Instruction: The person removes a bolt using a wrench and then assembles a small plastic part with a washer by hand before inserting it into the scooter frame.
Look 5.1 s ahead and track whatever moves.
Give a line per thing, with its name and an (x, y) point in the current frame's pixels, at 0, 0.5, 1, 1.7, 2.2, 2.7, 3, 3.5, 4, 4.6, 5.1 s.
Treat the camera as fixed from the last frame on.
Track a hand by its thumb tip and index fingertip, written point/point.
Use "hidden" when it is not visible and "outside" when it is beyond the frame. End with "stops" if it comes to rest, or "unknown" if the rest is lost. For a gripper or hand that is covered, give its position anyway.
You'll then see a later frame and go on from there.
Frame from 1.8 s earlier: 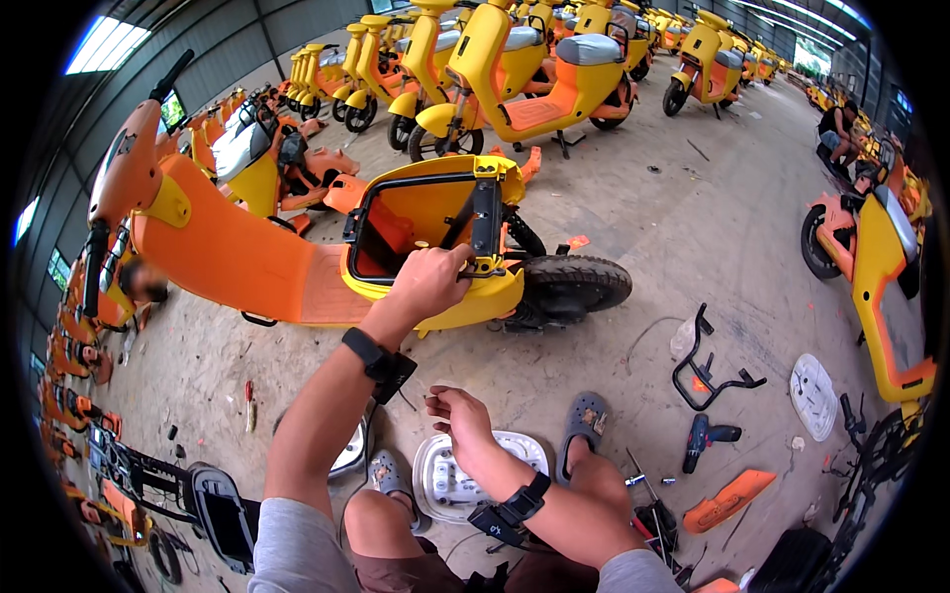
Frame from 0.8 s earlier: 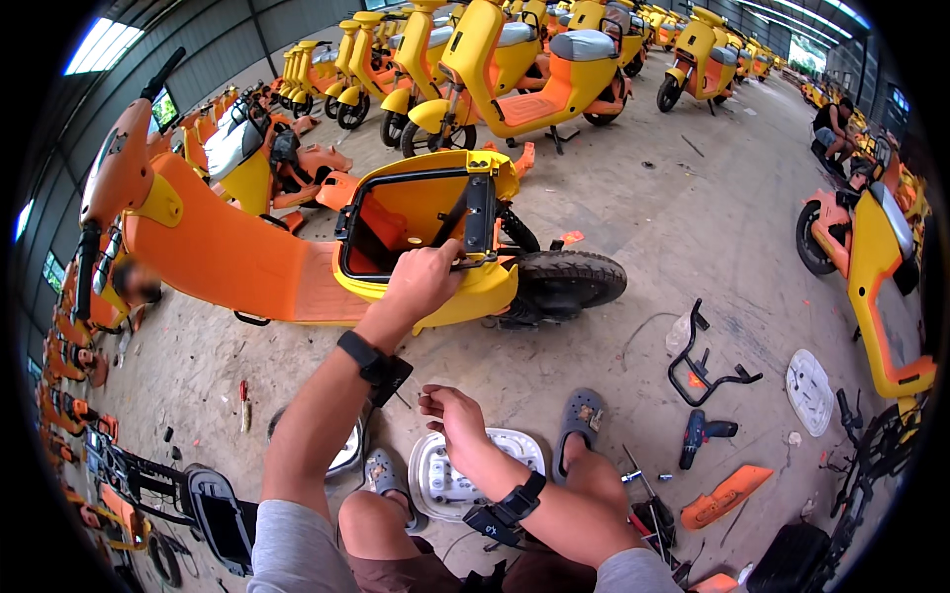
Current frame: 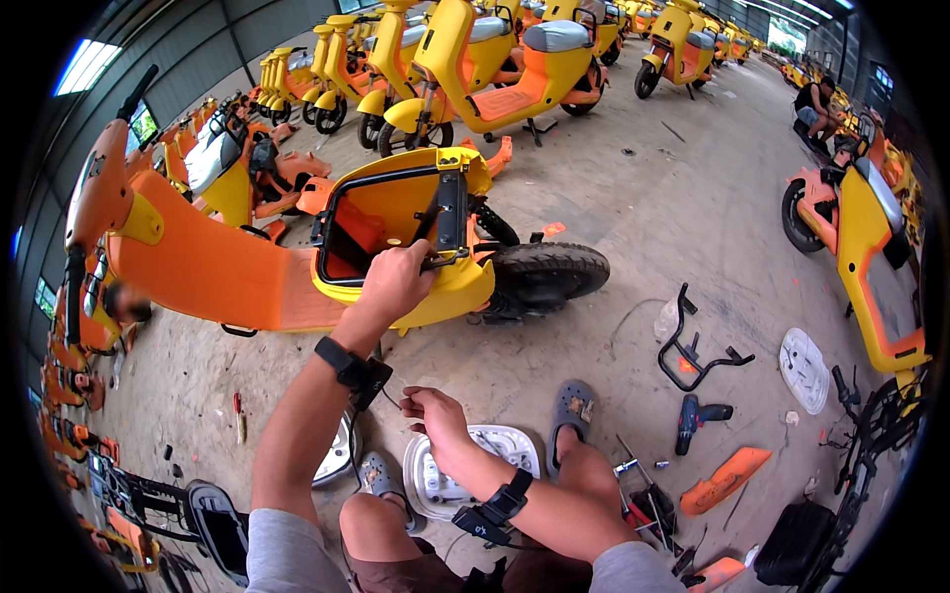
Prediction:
dark metal ring wrench: (433, 262) (424, 260) (422, 266) (420, 262) (423, 264) (419, 263) (421, 265) (414, 261) stops

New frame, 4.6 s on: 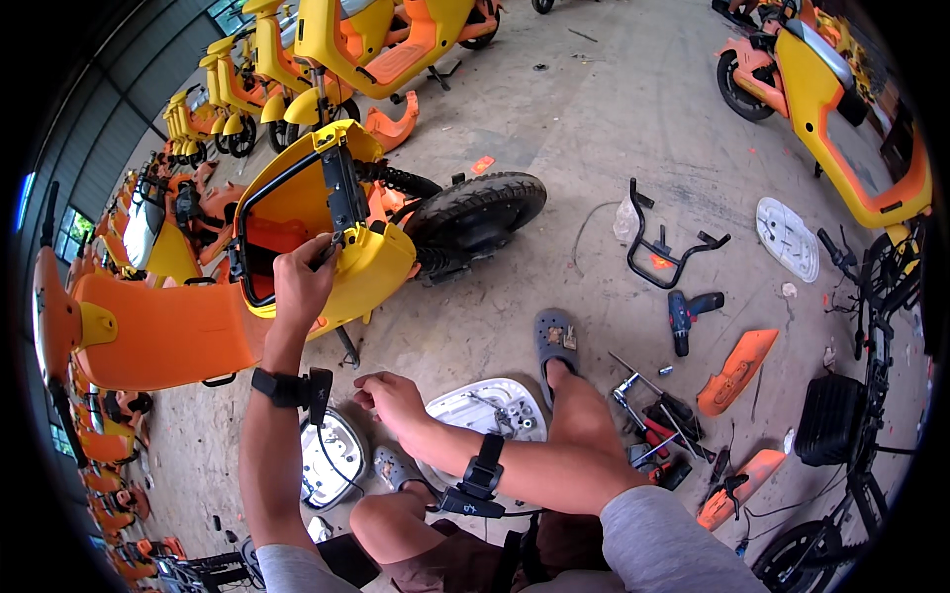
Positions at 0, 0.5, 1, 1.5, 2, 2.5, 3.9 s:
dark metal ring wrench: (322, 255) (319, 254) (320, 253) (322, 257) (322, 254) (324, 247) (305, 274)
left hand: (338, 248)/(328, 236) (334, 243)/(326, 234) (337, 243)/(327, 235) (340, 245)/(329, 239) (338, 245)/(327, 240) (340, 239)/(329, 236) (325, 267)/(317, 259)

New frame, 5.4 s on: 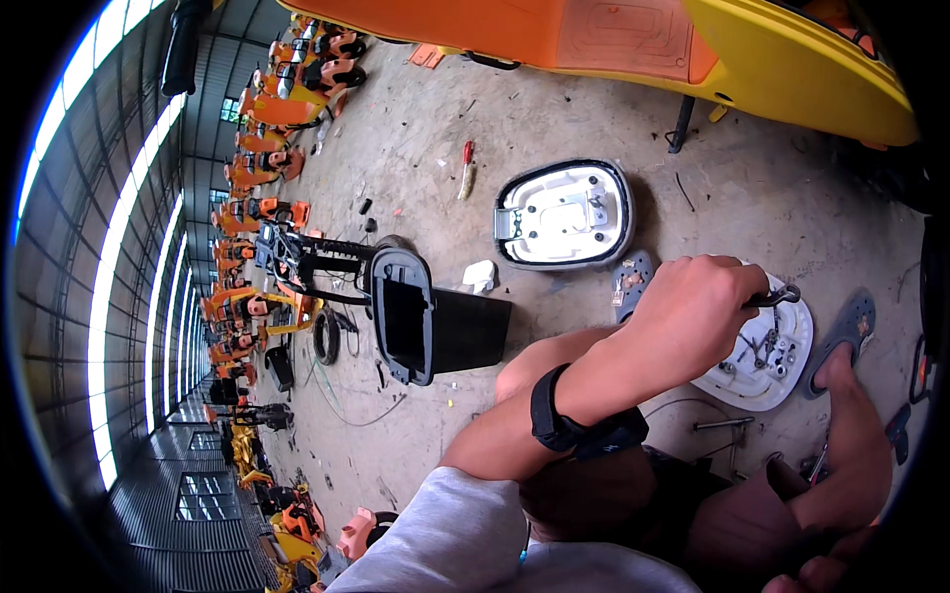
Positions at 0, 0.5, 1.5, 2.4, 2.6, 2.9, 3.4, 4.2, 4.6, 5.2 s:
dark metal ring wrench: (758, 299) (763, 289) (751, 319) (781, 348) (783, 351) (786, 339) (786, 357) (787, 370) (786, 375) (783, 368)
small metal bolt: (791, 295) (795, 279) (783, 292) (811, 327) (813, 319) (816, 336) (807, 347) (810, 373) (809, 375) (805, 363)
left hand: (743, 313)/(749, 290) (753, 306)/(760, 277) (755, 339)/(753, 328) (760, 371)/(762, 373) (767, 369)/(766, 368) (772, 352)/(774, 362) (774, 366)/(778, 374) (769, 380)/(779, 368) stops
right hand: (776, 570)/(773, 572) outside (761, 360)/(769, 325) (817, 345)/(807, 305) (825, 339)/(813, 300) (828, 345)/(806, 308) (826, 353)/(816, 311) (784, 404)/(813, 342) (784, 404)/(807, 342) (786, 393)/(802, 339)

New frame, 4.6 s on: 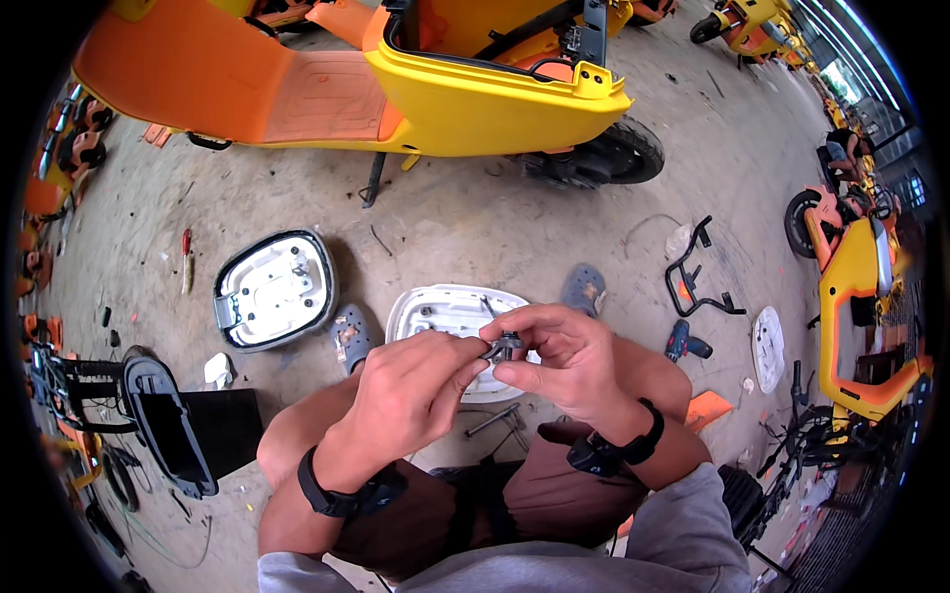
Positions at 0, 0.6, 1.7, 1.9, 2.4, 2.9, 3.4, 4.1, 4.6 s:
dark metal ring wrench: (488, 354) (483, 350) (468, 337) (468, 334) (458, 332) (463, 333) (469, 330) (477, 349) (489, 348)
small metal bolt: (511, 345) (503, 339) (496, 337) (495, 332) (498, 328) (514, 316) (511, 321) (503, 322) hidden
left hand: (477, 364)/(479, 350) (477, 363)/(479, 348) (464, 349)/(467, 331) (460, 346)/(464, 330) (463, 343)/(460, 327) (473, 362)/(460, 335) (469, 353)/(461, 347) (479, 372)/(472, 356) (492, 367)/(486, 358)
right hand: (499, 375)/(494, 323) (500, 367)/(492, 322) (495, 357)/(487, 317) (491, 356)/(487, 317) (498, 347)/(493, 311) (514, 331)/(507, 298) (505, 339)/(511, 307) (497, 337)/(491, 310) (507, 325)/(491, 307)

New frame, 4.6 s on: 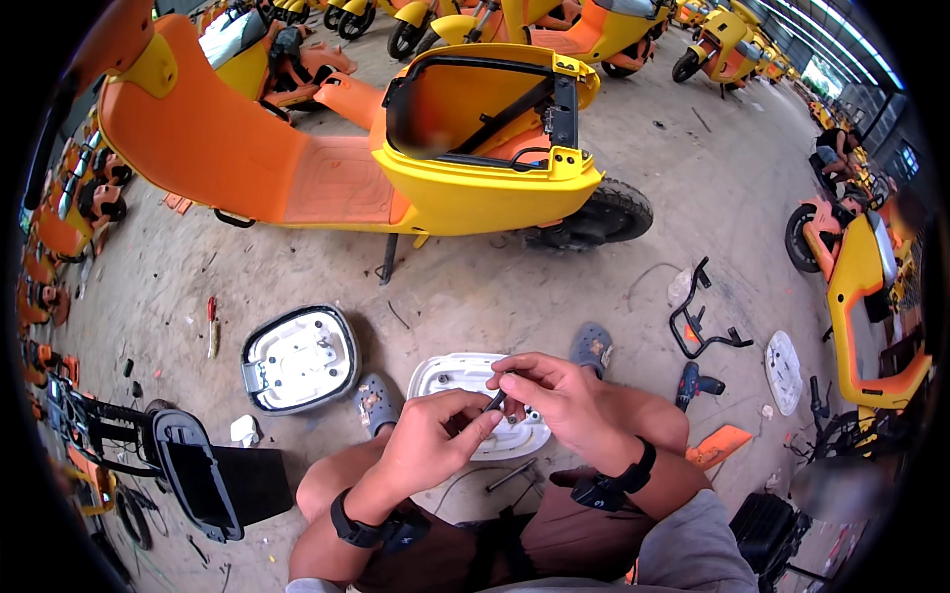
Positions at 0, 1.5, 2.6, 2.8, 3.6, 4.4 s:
dark metal ring wrench: (493, 403) (476, 363) (456, 323) (469, 325) (534, 269) (584, 157)
left hand: (496, 418)/(491, 411) (471, 373)/(468, 360) (457, 338)/(450, 299) (468, 353)/(461, 295) (484, 371)/(483, 297) (497, 342)/(500, 324)
right hand: (508, 383)/(494, 369) (512, 322)/(512, 321) (479, 343)/(487, 293) (482, 345)/(485, 298) (549, 276)/(529, 273) (597, 169)/(586, 147)

